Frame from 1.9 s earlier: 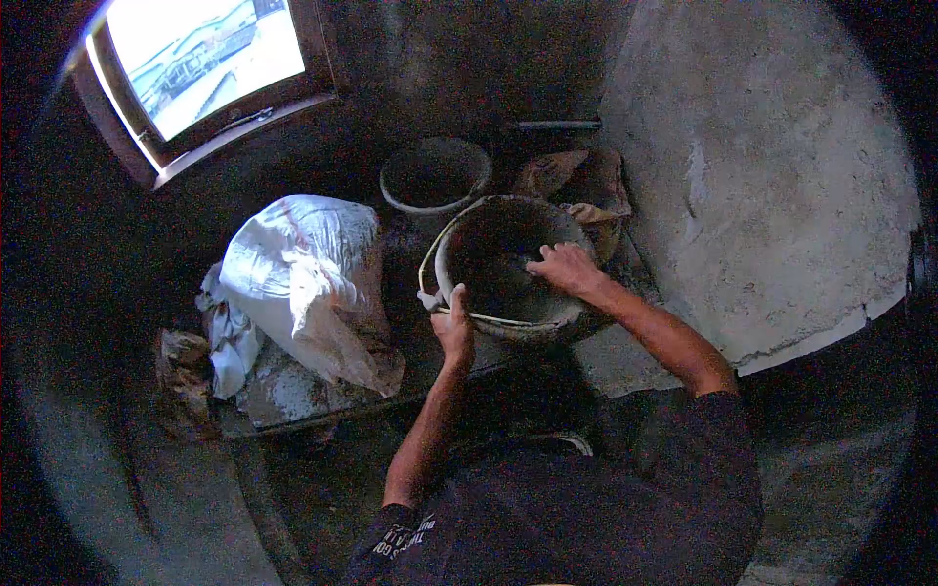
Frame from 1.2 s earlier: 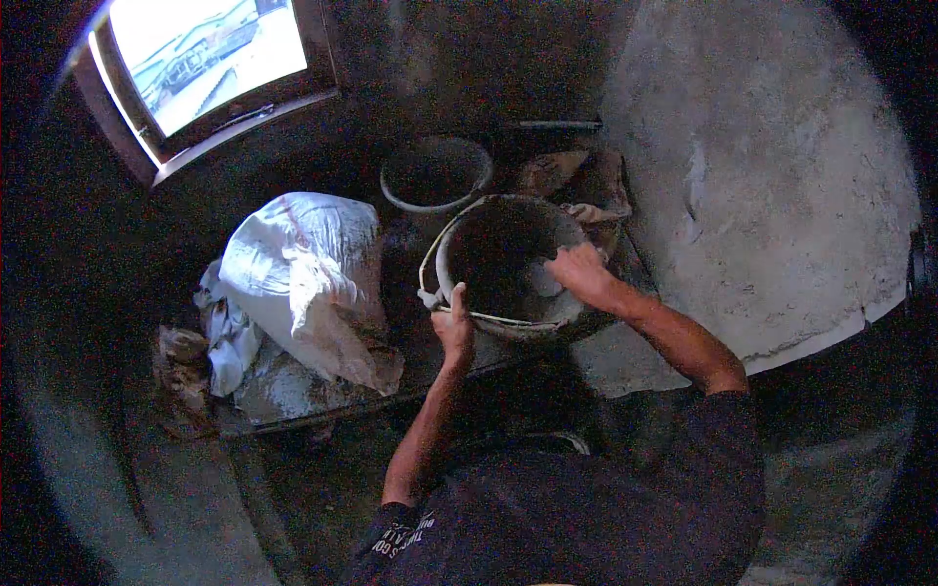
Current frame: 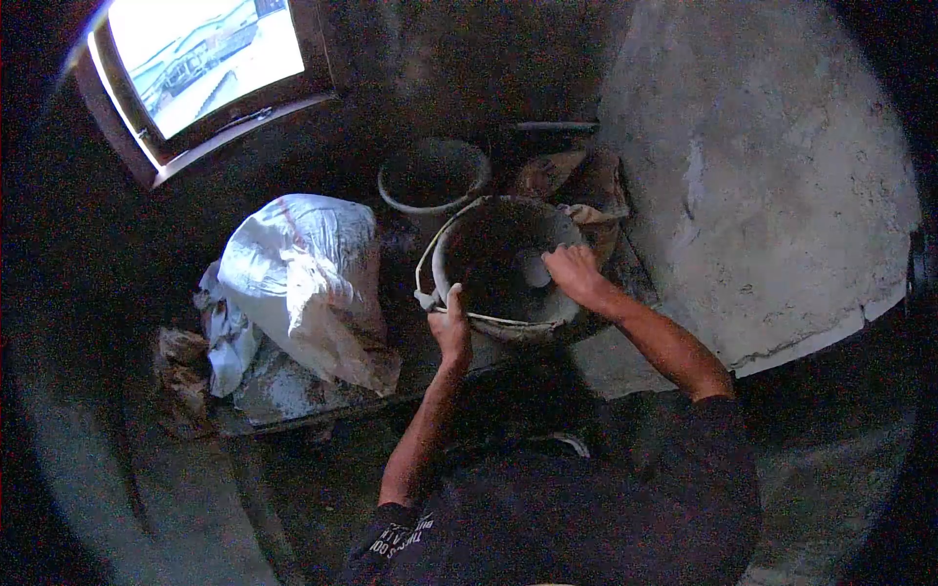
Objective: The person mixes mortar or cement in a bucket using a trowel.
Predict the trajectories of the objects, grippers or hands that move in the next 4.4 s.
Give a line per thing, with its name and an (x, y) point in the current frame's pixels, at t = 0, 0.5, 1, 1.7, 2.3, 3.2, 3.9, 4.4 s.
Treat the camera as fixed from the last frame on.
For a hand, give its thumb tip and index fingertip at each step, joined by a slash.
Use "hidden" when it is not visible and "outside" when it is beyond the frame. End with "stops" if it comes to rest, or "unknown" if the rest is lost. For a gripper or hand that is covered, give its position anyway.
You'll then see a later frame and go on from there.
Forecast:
mortar bucket with wire handle: (510, 267) (512, 268) (515, 268) (532, 271) (535, 272) (542, 272) stops
masonry trowel: (539, 265) (527, 285) (547, 253) (562, 296) (564, 260) (558, 292) (578, 255) (567, 292)
left hand: (457, 287)/(456, 296) (458, 288)/(460, 299) (461, 288)/(459, 293) (474, 275)/(460, 272) (477, 277)/(462, 273) (486, 272)/(475, 270) (490, 271)/(474, 267) (493, 269)/(472, 265)
right hand: (557, 267)/(556, 266) (540, 293)/(534, 278) (561, 260)/(556, 256) (577, 304)/(569, 289) (582, 269)/(580, 265) (568, 307)/(561, 284) (589, 273)/(586, 268) (575, 287)/(576, 282)

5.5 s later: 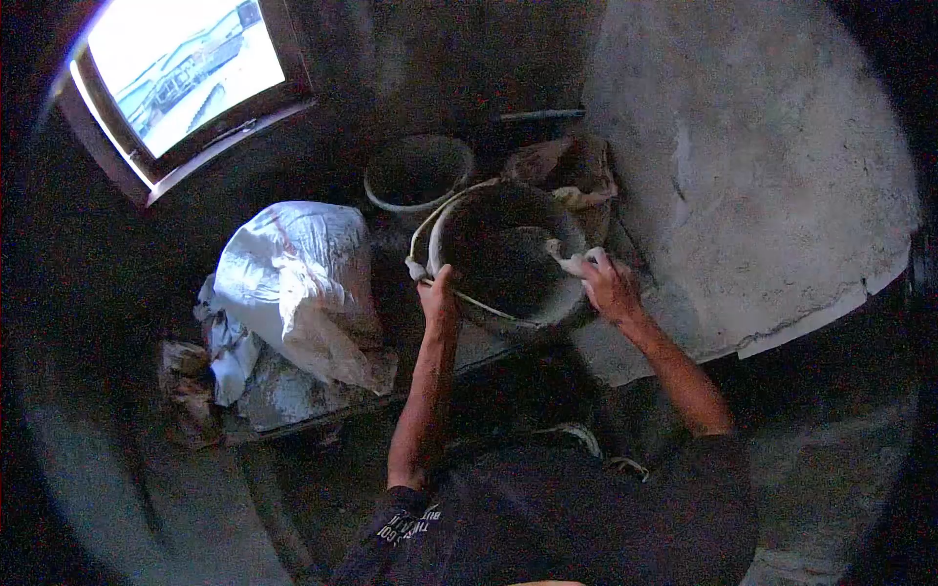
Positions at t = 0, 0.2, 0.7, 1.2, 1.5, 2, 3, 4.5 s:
mortar bucket with wire handle: (509, 258) (504, 257) (518, 262) (523, 261) (523, 261) (521, 263) (508, 262) (488, 258)
masonry trowel: (551, 249) (544, 248) (548, 234) (554, 272) (543, 280) (554, 239) (529, 282) (542, 258)
left hand: (447, 266)/(440, 265) (443, 267)/(437, 267) (460, 266)/(454, 266) (464, 265)/(455, 263) (466, 268)/(452, 267) (462, 270)/(452, 271) (451, 277)/(444, 275) (434, 277)/(434, 281)
right hand: (588, 287)/(580, 262) (582, 278)/(571, 258) (559, 253)/(562, 253) (565, 270)/(568, 262) (554, 296)/(550, 278) (569, 248)/(566, 240) (544, 294)/(536, 271) (577, 286)/(583, 267)

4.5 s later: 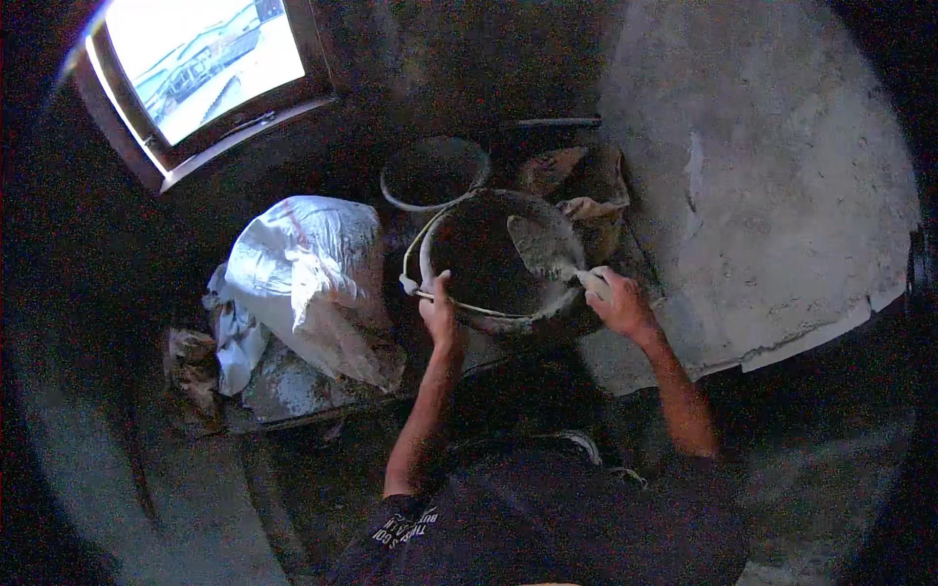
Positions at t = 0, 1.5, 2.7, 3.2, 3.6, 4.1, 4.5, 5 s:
masonry trowel: (557, 262) (591, 299) (587, 282) (568, 295) (585, 322) (600, 327) (583, 307) (630, 302)
left hand: (449, 277)/(448, 281) (455, 284)/(445, 276) (450, 280)/(442, 276) (452, 279)/(439, 274) (452, 280)/(437, 272) stops
right hand: (590, 292)/(597, 274) (618, 330)/(627, 333) (588, 329)/(603, 310) (573, 339)/(577, 327) (579, 358)/(582, 352) (586, 367)/(592, 358) (571, 343)/(573, 339) (617, 341)/(627, 336)

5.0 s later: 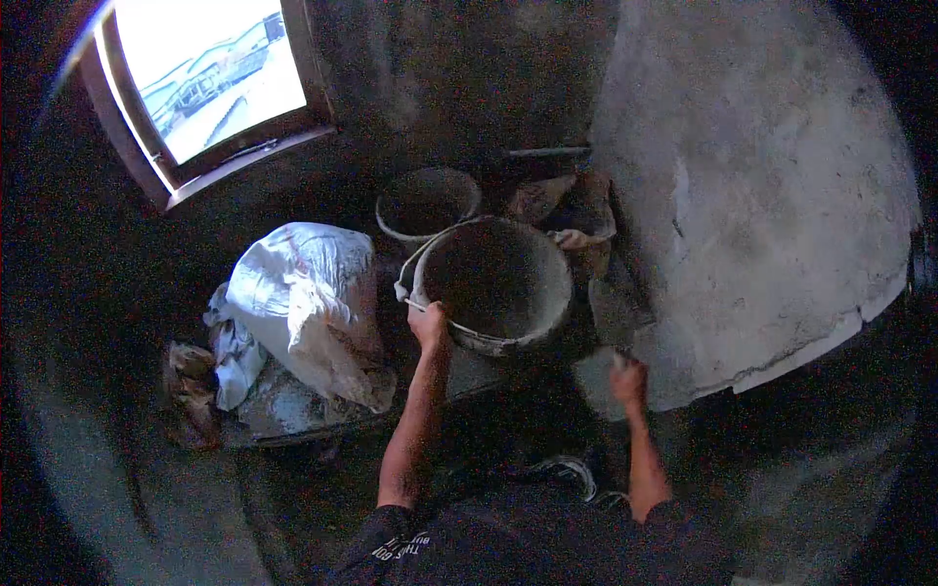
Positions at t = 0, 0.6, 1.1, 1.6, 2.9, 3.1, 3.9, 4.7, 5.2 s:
masonry trowel: (616, 328) (602, 204) (584, 194) hidden hidden (570, 224) (604, 201) (500, 295) (504, 300)
right hand: (602, 367)/(613, 362) (620, 208)/(623, 207) (589, 209)/(582, 199) (577, 220)/(572, 211) (577, 220)/(577, 215) (587, 216)/(588, 213) (623, 205)/(625, 216) (516, 293)/(541, 289) (513, 311)/(526, 302)

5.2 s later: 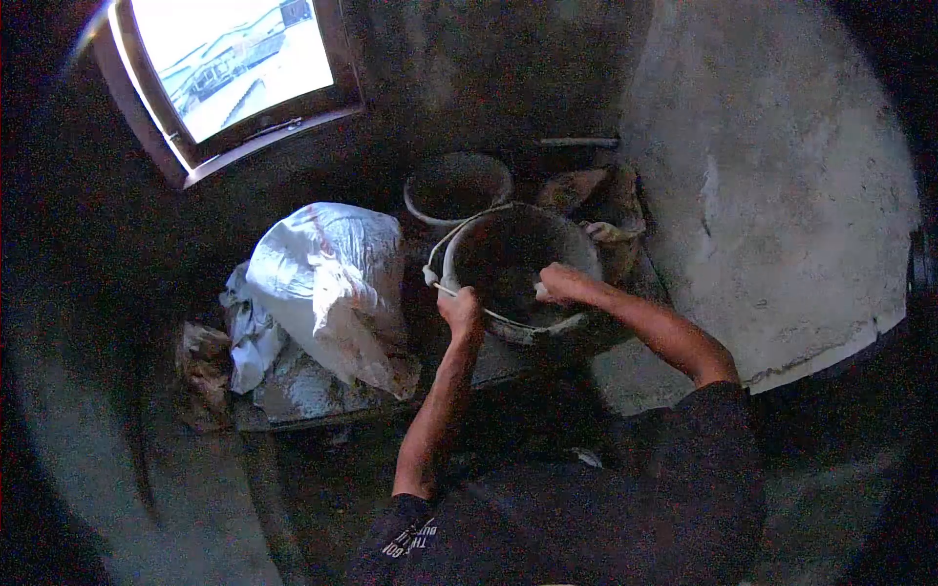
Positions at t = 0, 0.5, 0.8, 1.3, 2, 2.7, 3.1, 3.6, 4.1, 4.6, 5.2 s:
masonry trowel: (533, 289) (531, 274) (530, 266) (536, 265) (552, 264) (618, 201) hidden hidden hidden hidden hidden
right hand: (543, 300)/(555, 291) (547, 290)/(548, 283) (550, 281)/(548, 274) (554, 278)/(555, 273) (582, 267)/(595, 271) (622, 200)/(633, 208) (588, 198)/(592, 206) (602, 208)/(597, 213) (597, 216)/(591, 207) (585, 223)/(588, 207) (575, 220)/(579, 209)

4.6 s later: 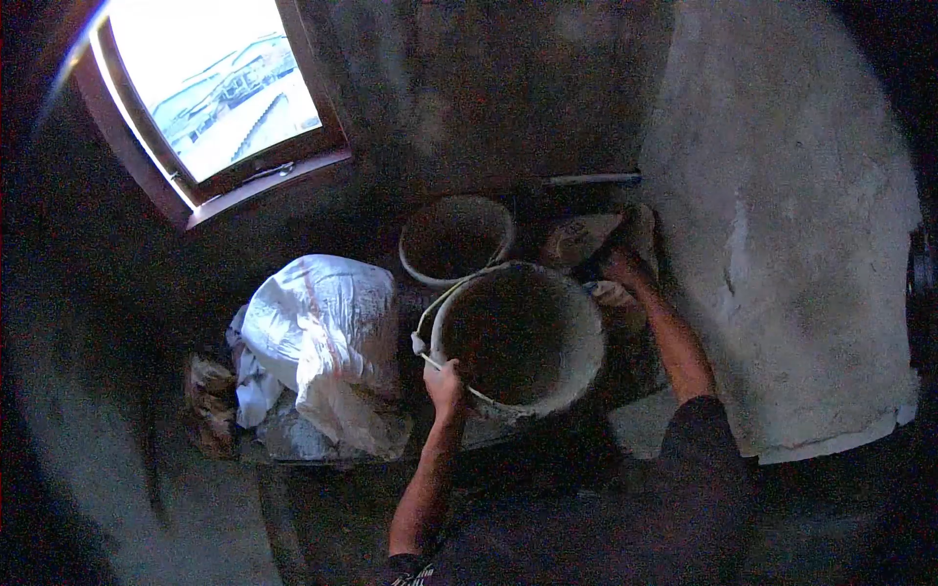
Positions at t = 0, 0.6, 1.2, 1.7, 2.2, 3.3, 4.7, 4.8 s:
masonry trowel: hidden hidden hidden hidden (624, 265) (592, 309) (542, 347) (541, 344)
left hand: (453, 360)/(447, 359) (456, 361)/(447, 356) (456, 361)/(449, 360) (455, 361)/(448, 357) (455, 364)/(447, 358) (455, 361)/(447, 357) (451, 363)/(428, 352) (452, 363)/(430, 352)
right hand: (604, 267)/(609, 249) (593, 265)/(598, 251) (593, 271)/(591, 256) (604, 275)/(601, 261) (617, 254)/(624, 246) (626, 330)/(628, 332) (567, 363)/(569, 359) (567, 363)/(568, 355)

